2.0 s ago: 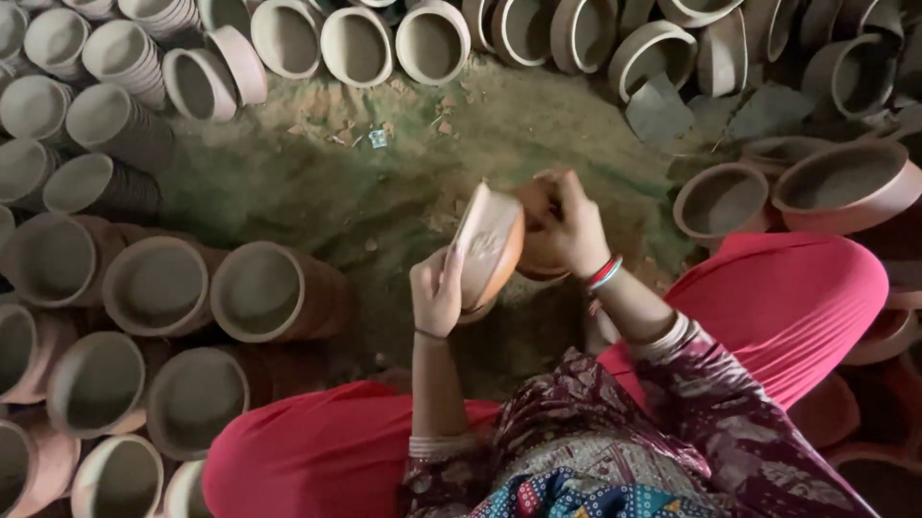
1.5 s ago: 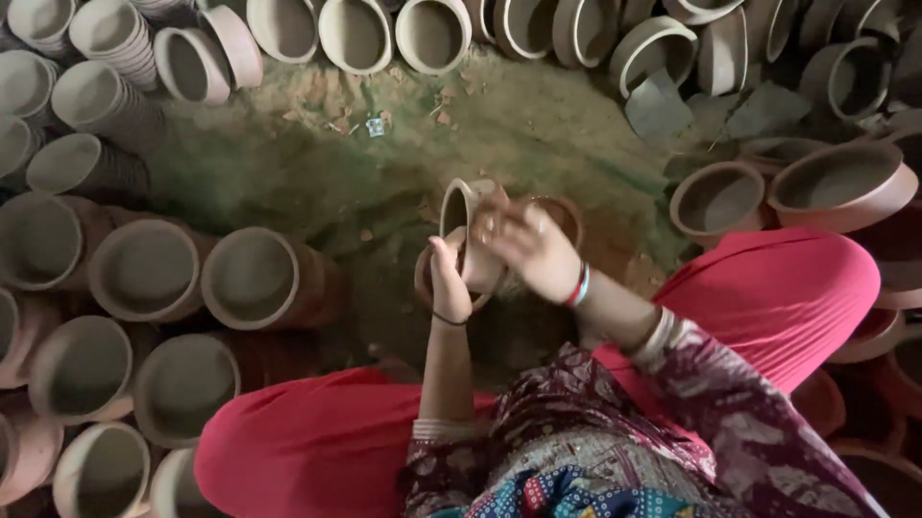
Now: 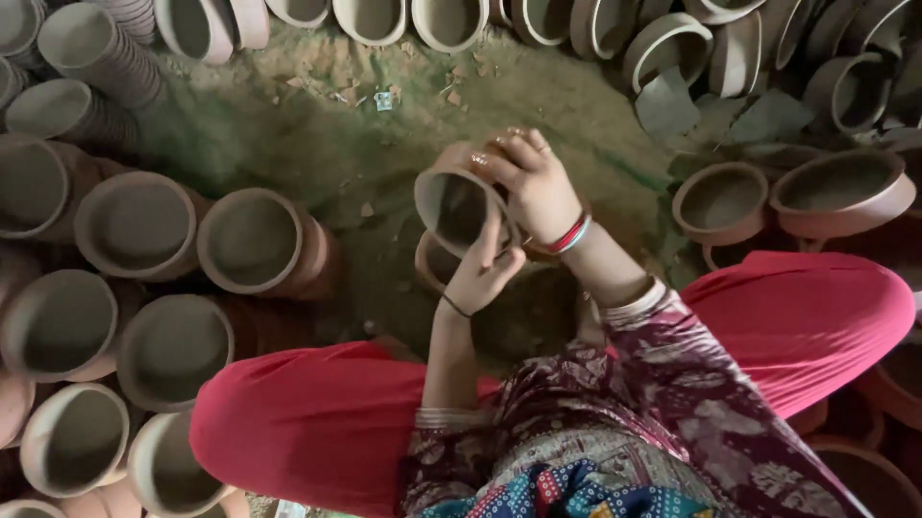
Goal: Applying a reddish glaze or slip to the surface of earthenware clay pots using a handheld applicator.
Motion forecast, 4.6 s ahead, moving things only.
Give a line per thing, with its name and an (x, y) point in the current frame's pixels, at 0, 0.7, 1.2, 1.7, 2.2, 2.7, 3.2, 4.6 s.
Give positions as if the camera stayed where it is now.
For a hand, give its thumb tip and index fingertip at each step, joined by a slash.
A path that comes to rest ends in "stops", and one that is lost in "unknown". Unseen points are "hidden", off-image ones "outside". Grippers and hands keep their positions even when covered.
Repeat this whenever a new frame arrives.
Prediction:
clay pot with reddish slip: (465, 204) (460, 212) (455, 212) (438, 245) (465, 239) stops
slip-soaked applicator pad: (493, 163) (522, 237) (520, 239) (494, 242) (525, 242) (439, 185) (514, 216) (503, 243)
left hand: (514, 248)/(494, 192) (455, 238)/(448, 184) (446, 237)/(441, 188) (418, 238)/(436, 214) (442, 217)/(467, 206) (639, 309)/(623, 244) (627, 306)/(606, 241) (623, 301)/(610, 254)
right hand: (499, 194)/(481, 160) (514, 251)/(505, 232) (513, 251)/(500, 232) (496, 251)/(482, 228) (522, 241)/(521, 226) (459, 203)/(447, 188) (516, 225)/(502, 221) (515, 247)/(486, 248)

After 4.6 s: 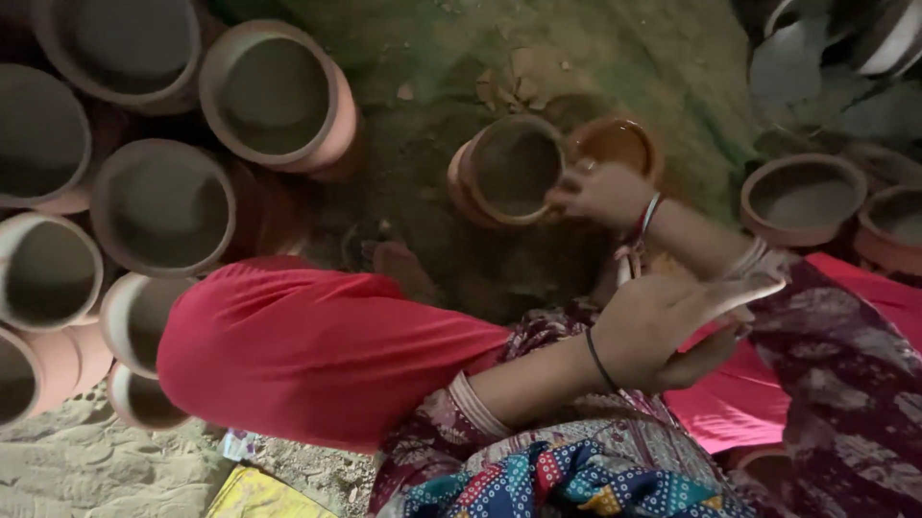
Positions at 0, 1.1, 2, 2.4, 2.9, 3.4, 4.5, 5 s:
clay pot with reddish slip: (516, 168) (523, 171) (36, 515) (156, 497) outside outside outside outside
slip-soaked applicator pad: (565, 194) (634, 168) (606, 172) (618, 178) (634, 158) (631, 158) (610, 141) (609, 202)
left hand: (734, 338)/(764, 288) (548, 210)/(548, 206) (213, 513)/outside (223, 446)/(180, 452) (58, 374)/(21, 372) (58, 346)/(23, 345) outside outside
right hand: (576, 203)/(544, 194) (637, 181)/(635, 146) (620, 176)/(602, 149) (627, 184)/(615, 163) (642, 166)/(633, 143) (626, 176)/(634, 144) (595, 158)/(609, 119) (597, 212)/(611, 183)

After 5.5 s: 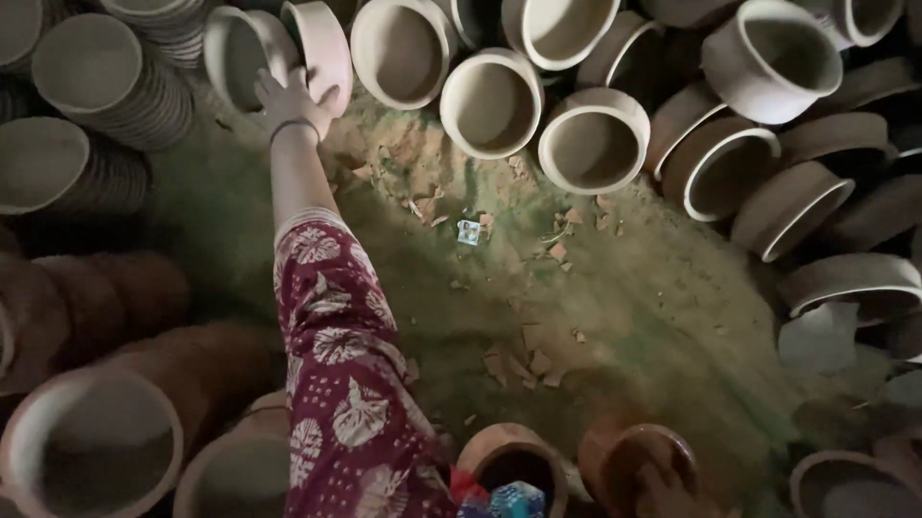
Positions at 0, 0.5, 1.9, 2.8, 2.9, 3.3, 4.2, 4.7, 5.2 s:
slip-soaked applicator pad: (652, 462) (668, 467) (606, 441) (593, 426) (591, 424) (609, 437) (650, 450) outside outside
pinkish clay pot: (320, 55) (320, 55) (378, 251) hidden hidden outside outside outside outside
pale grey clay pot: (251, 60) (246, 86) (465, 257) stops
left hand: (337, 94)/(302, 70) (315, 109)/(305, 109) (393, 192)/(378, 183) outside outside outside (370, 475)/(407, 431) (401, 482)/(446, 441) (424, 491)/(473, 454)

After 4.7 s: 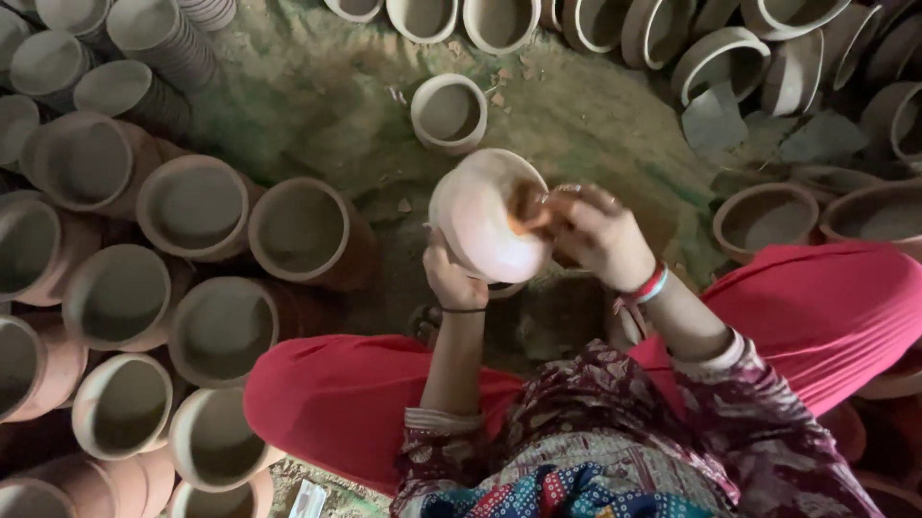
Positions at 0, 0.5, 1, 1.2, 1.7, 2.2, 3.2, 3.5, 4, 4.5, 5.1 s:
slip-soaked applicator pad: (530, 204) (548, 171) (578, 168) (578, 179) (603, 226) (589, 208) (569, 185) (554, 190) (579, 187) (513, 266) (515, 187)
pinkish clay pot: (490, 216) (512, 221) (524, 234) (523, 236) (541, 234) (531, 233) (512, 226) (508, 226) (513, 224) (494, 203) (488, 200)
left hand: (426, 228)/(452, 204) (441, 226)/(473, 205) (468, 233)/(494, 240) (474, 232)/(501, 241) (495, 245)/(490, 266) (494, 238)/(493, 263) (467, 225)/(481, 251) (458, 232)/(473, 245) (440, 237)/(460, 229) (426, 229)/(454, 206) (467, 244)/(508, 202)
right hand: (547, 231)/(542, 208) (562, 208)/(541, 182) (581, 188)/(570, 163) (582, 199)/(573, 172) (594, 213)/(595, 183) (581, 224)/(576, 195) (571, 210)/(566, 179) (567, 235)/(561, 219) (578, 238)/(563, 204) (537, 290)/(501, 290) (525, 225)/(501, 194)

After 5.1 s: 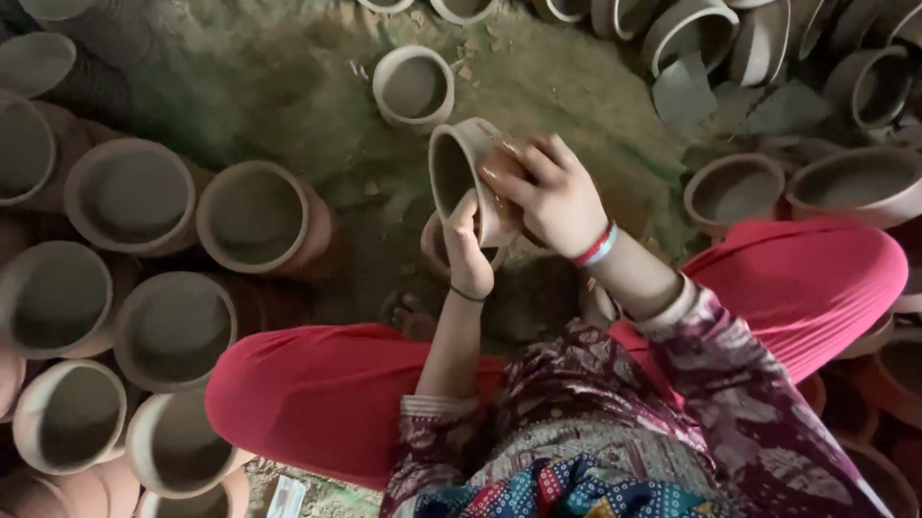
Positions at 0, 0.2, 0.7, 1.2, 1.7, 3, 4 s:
slip-soaked applicator pad: (503, 170) (505, 221) (518, 244) (571, 189) (586, 188) (596, 164) (550, 239)
pinkish clay pot: (474, 183) (462, 190) (471, 208) (456, 192) (462, 201) (466, 204) (470, 211)
left hand: (454, 228)/(493, 186) (434, 224)/(481, 180) (409, 219)/(465, 180) (438, 204)/(471, 176) (433, 203)/(465, 176) (433, 206)/(467, 178) (397, 215)/(448, 172)
right hand: (513, 209)/(488, 177) (521, 246)/(498, 229) (535, 268)/(510, 251) (575, 189)/(570, 182) (592, 188)/(579, 176) (607, 181)/(597, 146) (571, 251)/(554, 224)

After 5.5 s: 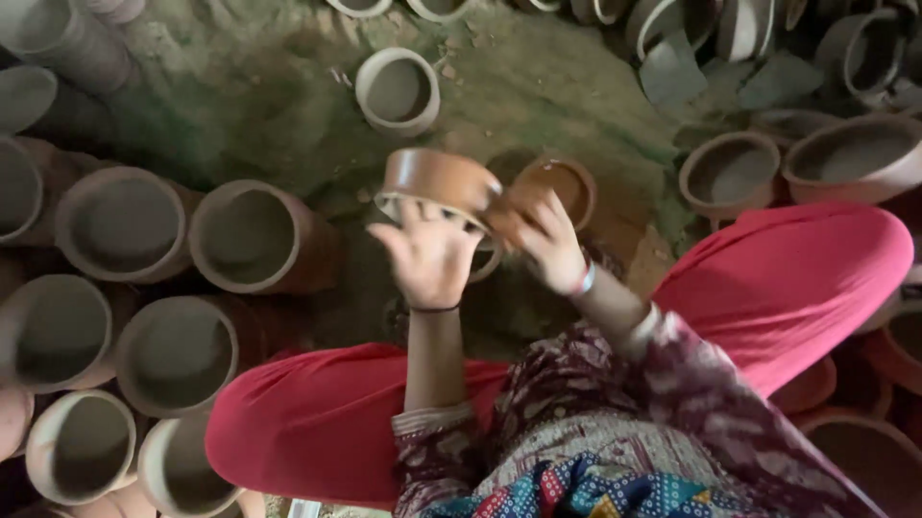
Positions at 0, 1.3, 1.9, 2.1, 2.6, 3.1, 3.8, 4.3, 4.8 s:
slip-soaked applicator pad: (511, 213) (516, 230) (524, 182) (463, 165) (518, 226) (456, 152) (489, 165) (461, 180) (547, 204)
pinkish clay pot: (438, 194) (447, 237) (470, 218) stops
left hand: (383, 227)/(422, 166) (406, 208)/(433, 194) (501, 207)/(484, 197) (590, 271)/(564, 223) (585, 279)/(558, 227) (604, 276)/(583, 232) (613, 282)/(593, 239) (619, 282)/(601, 240) (603, 266)/(587, 223)
right hand: (504, 239)/(494, 213) (514, 245)/(503, 219) (528, 193)/(526, 166) (478, 182)/(462, 162) (534, 236)/(513, 232) (480, 161)/(453, 136) (506, 182)/(487, 164) (465, 192)/(458, 165) (569, 227)/(535, 210)

